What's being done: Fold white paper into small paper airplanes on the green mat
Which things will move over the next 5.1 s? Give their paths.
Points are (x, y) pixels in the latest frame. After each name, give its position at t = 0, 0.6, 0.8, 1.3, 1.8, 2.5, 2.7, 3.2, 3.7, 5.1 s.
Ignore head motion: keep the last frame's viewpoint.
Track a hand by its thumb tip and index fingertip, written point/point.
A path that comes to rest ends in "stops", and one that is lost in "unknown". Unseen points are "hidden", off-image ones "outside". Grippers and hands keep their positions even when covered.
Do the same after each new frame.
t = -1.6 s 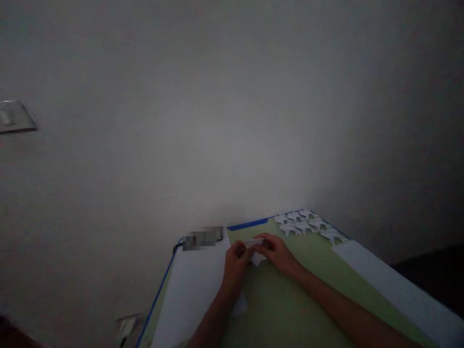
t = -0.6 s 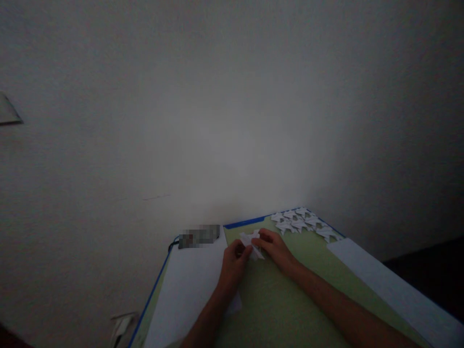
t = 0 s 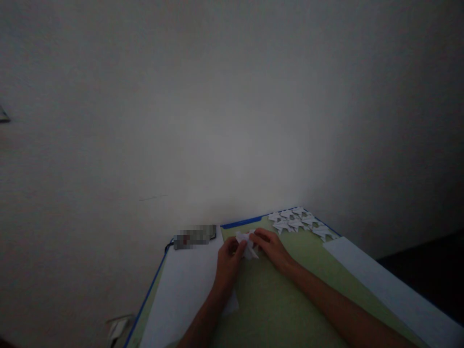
small folded white paper airplane: (247, 246) (247, 250) (246, 250) (251, 255) (251, 259) (250, 254) stops
left hand: (248, 241)/(246, 242) (245, 239)/(244, 244) (244, 239)/(242, 242) (247, 242)/(248, 248) (247, 244)/(243, 249) (238, 262)/(247, 253) (240, 259)/(248, 256) (246, 258)/(251, 254) stops
right hand: (249, 236)/(251, 242) (250, 237)/(250, 235) (249, 240)/(247, 236) (249, 243)/(246, 238) (247, 247)/(245, 244) (260, 263)/(246, 255) (257, 250)/(248, 248) (257, 253)/(249, 250) (256, 252)/(249, 245) (254, 256)/(249, 245)

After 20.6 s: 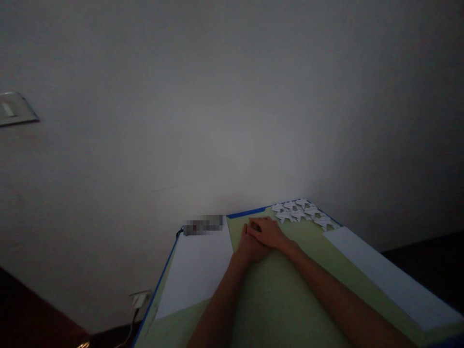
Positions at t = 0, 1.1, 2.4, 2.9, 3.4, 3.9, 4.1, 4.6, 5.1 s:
left hand: (274, 243)/(271, 224) (272, 237)/(268, 224) (227, 215)/(238, 215) (232, 216)/(237, 215) (237, 216)/(239, 216) stops
right hand: (250, 228)/(248, 222) (261, 215)/(258, 217) (233, 232)/(242, 239) (244, 219)/(255, 227) (256, 211)/(267, 220) (247, 219)/(256, 224) (245, 218)/(252, 224) (236, 229)/(243, 235) (243, 216)/(246, 225)

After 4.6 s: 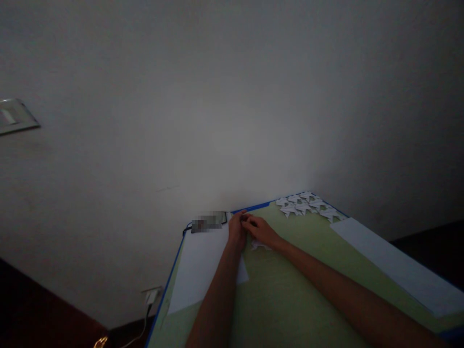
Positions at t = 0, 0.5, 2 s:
right hand: (242, 224)/(250, 230) (248, 211)/(252, 220) (257, 213)/(255, 216)

